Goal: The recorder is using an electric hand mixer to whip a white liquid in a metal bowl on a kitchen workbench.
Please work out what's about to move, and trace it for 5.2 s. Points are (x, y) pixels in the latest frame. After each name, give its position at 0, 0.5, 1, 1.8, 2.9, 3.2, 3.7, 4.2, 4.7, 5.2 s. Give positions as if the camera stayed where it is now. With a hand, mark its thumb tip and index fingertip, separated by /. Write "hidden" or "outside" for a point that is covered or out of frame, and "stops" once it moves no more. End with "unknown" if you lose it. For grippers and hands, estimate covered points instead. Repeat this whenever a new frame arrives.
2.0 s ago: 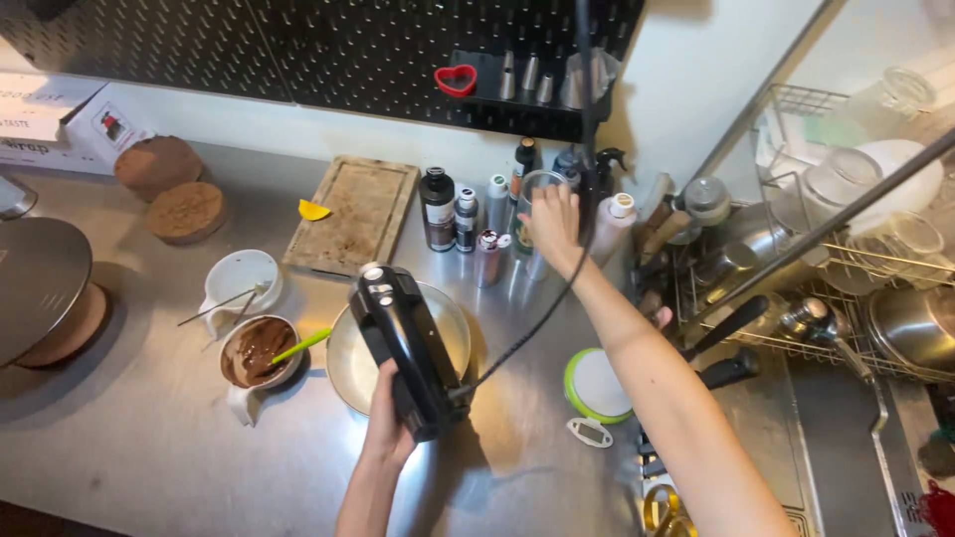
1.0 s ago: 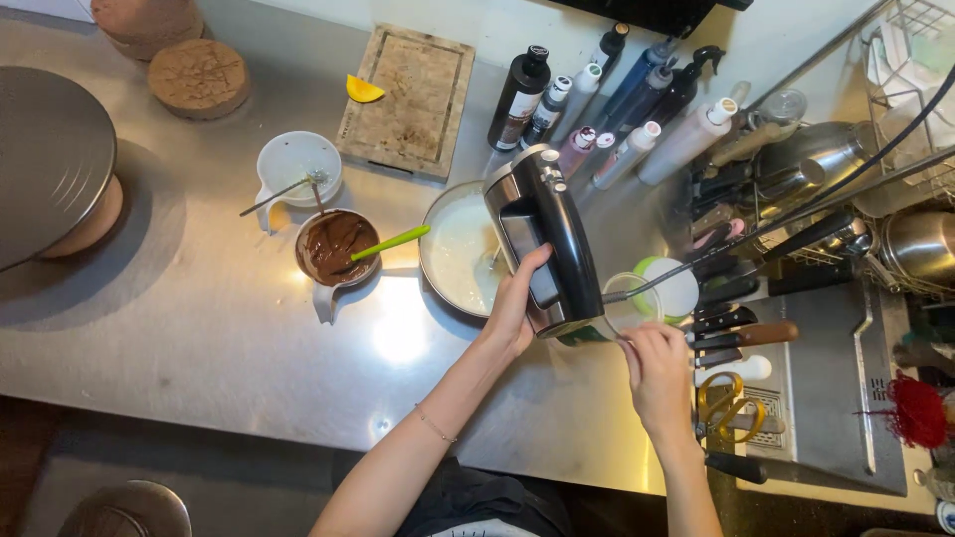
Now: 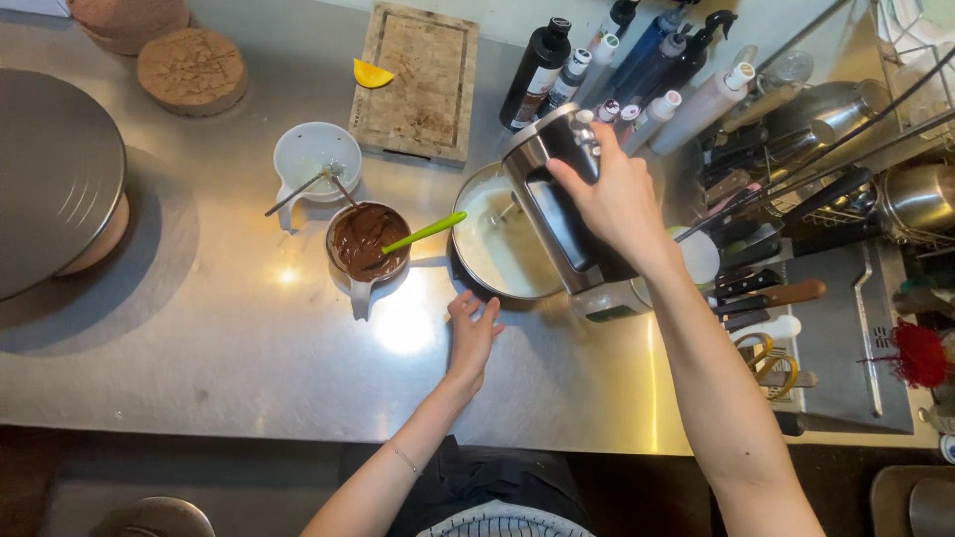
black and silver electric hand mixer: (570, 201) (583, 237) (597, 229) (595, 244) (583, 206) (576, 208) (570, 210) (570, 219) (568, 228) (581, 248)
left hand: (494, 303)/(476, 295) (499, 300)/(464, 276) (502, 303)/(466, 275) (624, 173)/(606, 168) (419, 355)/(431, 355) (472, 326)/(460, 312) (489, 329)/(472, 308) (492, 333)/(476, 313) (491, 333)/(475, 314) (510, 328)/(499, 312)
right hand: (559, 168)/(596, 128) (570, 200)/(599, 156) (582, 206)/(615, 163) (571, 213)/(604, 177) (569, 175)/(614, 146) (558, 179)/(604, 148) (555, 182)/(596, 154) (553, 191)/(591, 160) (555, 202)/(595, 164) (567, 221)/(605, 183)

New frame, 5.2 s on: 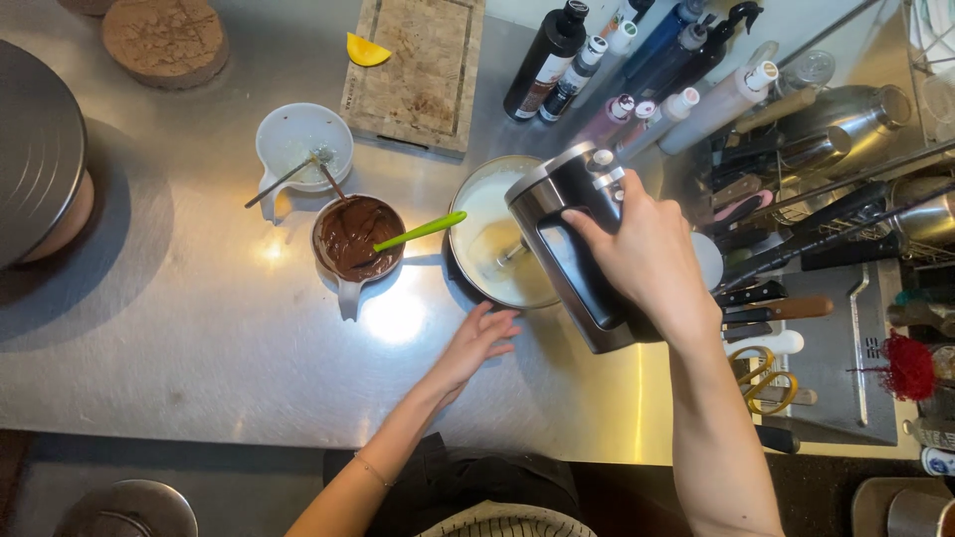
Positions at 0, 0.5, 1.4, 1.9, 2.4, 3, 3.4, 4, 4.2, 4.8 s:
black and silver electric hand mixer: (583, 246) (597, 211) (603, 252) (601, 227) (575, 221) (606, 243) (574, 225) (549, 193) (556, 204) (592, 198)
clear plastic cup with green label: (619, 317) (619, 317) (619, 317) (619, 317) (619, 317) (619, 317) (619, 317) (644, 284) (617, 302) (610, 308)
left hand: (501, 320)/(489, 301) (505, 316)/(494, 301) (489, 328)/(482, 311) (474, 341)/(472, 325) (464, 354)/(463, 337) (462, 373)/(461, 357) (466, 364)/(469, 347) (717, 319)/(736, 273) (699, 327)/(714, 288) (639, 415)/(633, 402)
right hand: (571, 216)/(614, 176) (587, 178)/(635, 158) (589, 215)/(632, 186) (585, 200)/(632, 177) (568, 194)/(613, 156) (583, 215)/(621, 177) (561, 195)/(601, 155) (531, 164)/(576, 122) (539, 179)/(584, 137) (580, 167)/(627, 127)

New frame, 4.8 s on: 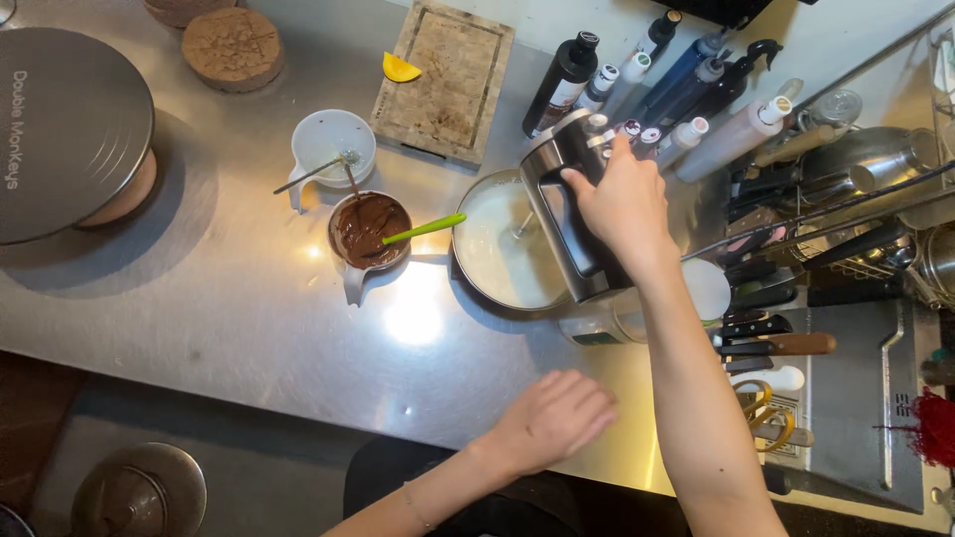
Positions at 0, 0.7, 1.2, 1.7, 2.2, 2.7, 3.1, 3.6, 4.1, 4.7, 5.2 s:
black and silver electric hand mixer: (579, 206) (548, 197) (542, 212) (560, 238) (548, 203) (558, 241) (565, 222) (555, 203) (541, 244) (577, 265) (569, 247)
left hand: (609, 417)/(604, 404) (462, 382)/(464, 374) (457, 381)/(458, 370) (466, 381)/(466, 369) (460, 388)/(459, 377) (497, 365)/(494, 354) (480, 389)/(478, 377) (405, 364)/(406, 353) (346, 333)/(350, 325) (351, 333)/(357, 325) (365, 339)/(372, 333)
right hand: (567, 175)/(615, 141) (535, 168)/(579, 133) (529, 184)/(570, 146) (546, 212)/(589, 179) (533, 175)/(579, 136) (541, 211)/(587, 170) (550, 194)/(593, 164) (544, 171)/(596, 147) (533, 206)/(591, 196) (569, 223)/(625, 218) (560, 216)/(615, 212)

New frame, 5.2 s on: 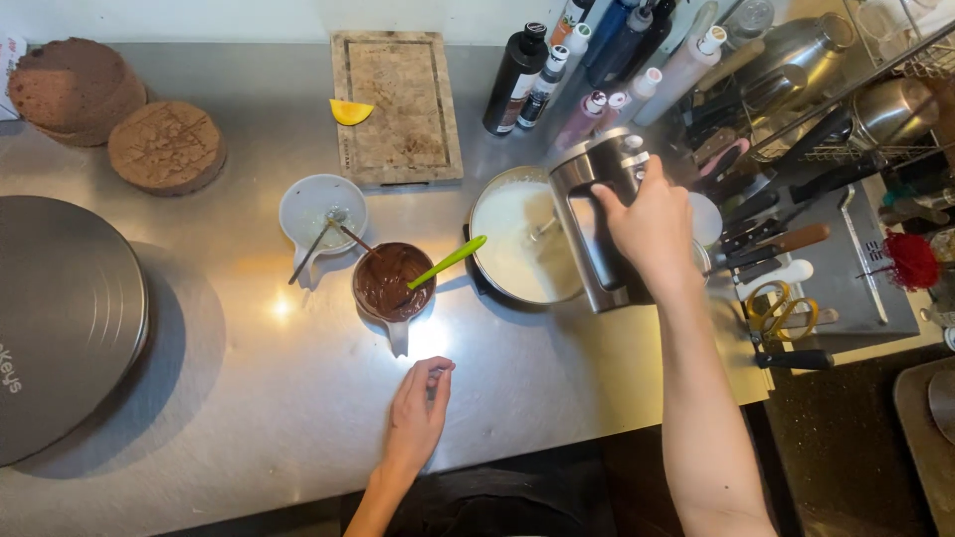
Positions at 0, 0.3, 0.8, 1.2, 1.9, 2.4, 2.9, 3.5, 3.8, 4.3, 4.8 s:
black and silver electric hand mixer: (609, 219) (598, 226) (575, 212) (564, 215) (576, 209) (565, 238) (570, 242) (591, 215) (582, 217) (581, 213) (572, 220)
left hand: (447, 375)/(447, 367) (450, 376)/(448, 367) (449, 382)/(448, 372) (450, 383)/(450, 373) (455, 385)/(454, 375) (455, 382)/(455, 372) (454, 383)/(453, 373) (449, 387)/(448, 378) (452, 389)/(451, 381) (450, 396)/(449, 386) (451, 400)/(449, 391)
right hand: (593, 194)/(639, 173) (583, 199)/(627, 169) (569, 185)/(612, 158) (561, 189)/(604, 160) (569, 187)/(614, 157) (562, 206)/(604, 174) (556, 212)/(598, 182) (579, 189)/(629, 160) (570, 188)/(617, 163) (570, 185)/(615, 160) (561, 193)/(601, 163)

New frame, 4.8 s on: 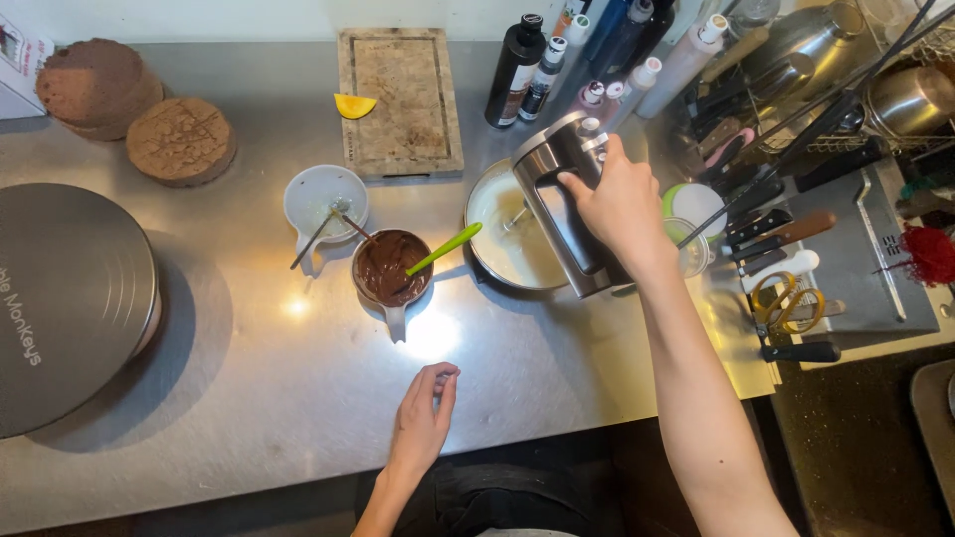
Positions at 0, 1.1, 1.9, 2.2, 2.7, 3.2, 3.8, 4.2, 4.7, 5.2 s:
black and silver electric hand mixer: (575, 204) (588, 232) (579, 190) (581, 191) (590, 215) (589, 234) (565, 193) (593, 226) (577, 187) (587, 226)
right hand: (564, 176)/(604, 147) (577, 206)/(620, 171) (568, 163)/(614, 137) (570, 164)/(618, 138) (581, 186)/(624, 159) (580, 205)/(625, 171) (555, 166)/(600, 136) (584, 196)/(627, 167) (566, 161)/(611, 135) (577, 197)/(618, 168)

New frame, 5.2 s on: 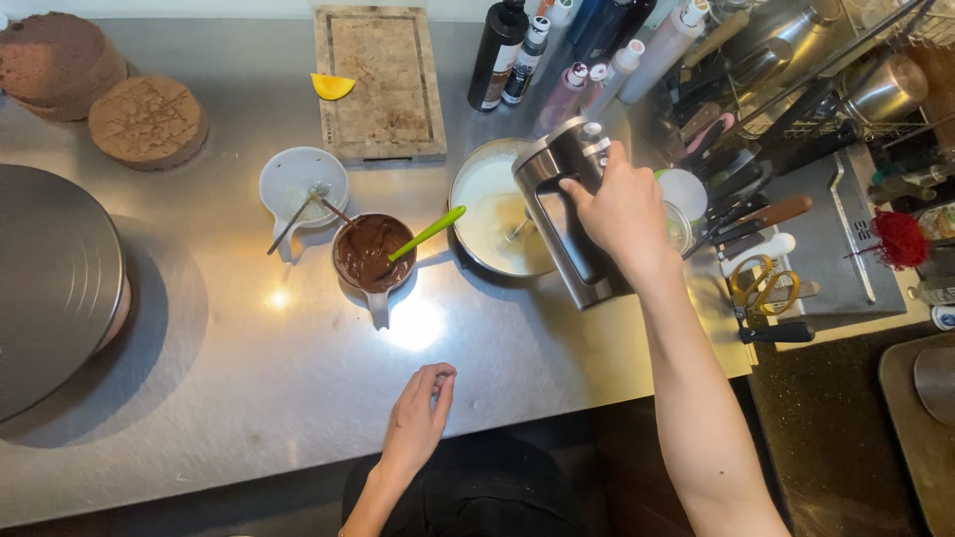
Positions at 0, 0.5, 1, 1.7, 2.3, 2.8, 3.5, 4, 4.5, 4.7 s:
black and silver electric hand mixer: (575, 212) (568, 178) (548, 184) (538, 170) (579, 155) (597, 174) (600, 203) (593, 212) (586, 174) (587, 168)
clear plastic cup with green label: (676, 230) (676, 230) (676, 230) (675, 234) (763, 282) (644, 256) (622, 270) stops
left hand: (453, 382)/(449, 371) (450, 383)/(447, 374) (468, 378)/(464, 368) (642, 301)/(646, 267) (623, 257)/(627, 261) (580, 255)/(620, 254) (495, 310)/(504, 310) (470, 317)/(475, 313) (463, 320)/(467, 316) (461, 321)/(466, 318)
right hand: (565, 182)/(606, 153) (558, 151)/(603, 125) (542, 159)/(589, 122) (530, 147)/(560, 113) (564, 132)/(592, 84) (584, 154)/(616, 99) (589, 178)/(627, 142) (584, 184)/(623, 151) (573, 145)/(616, 109) (576, 138)/(620, 103)

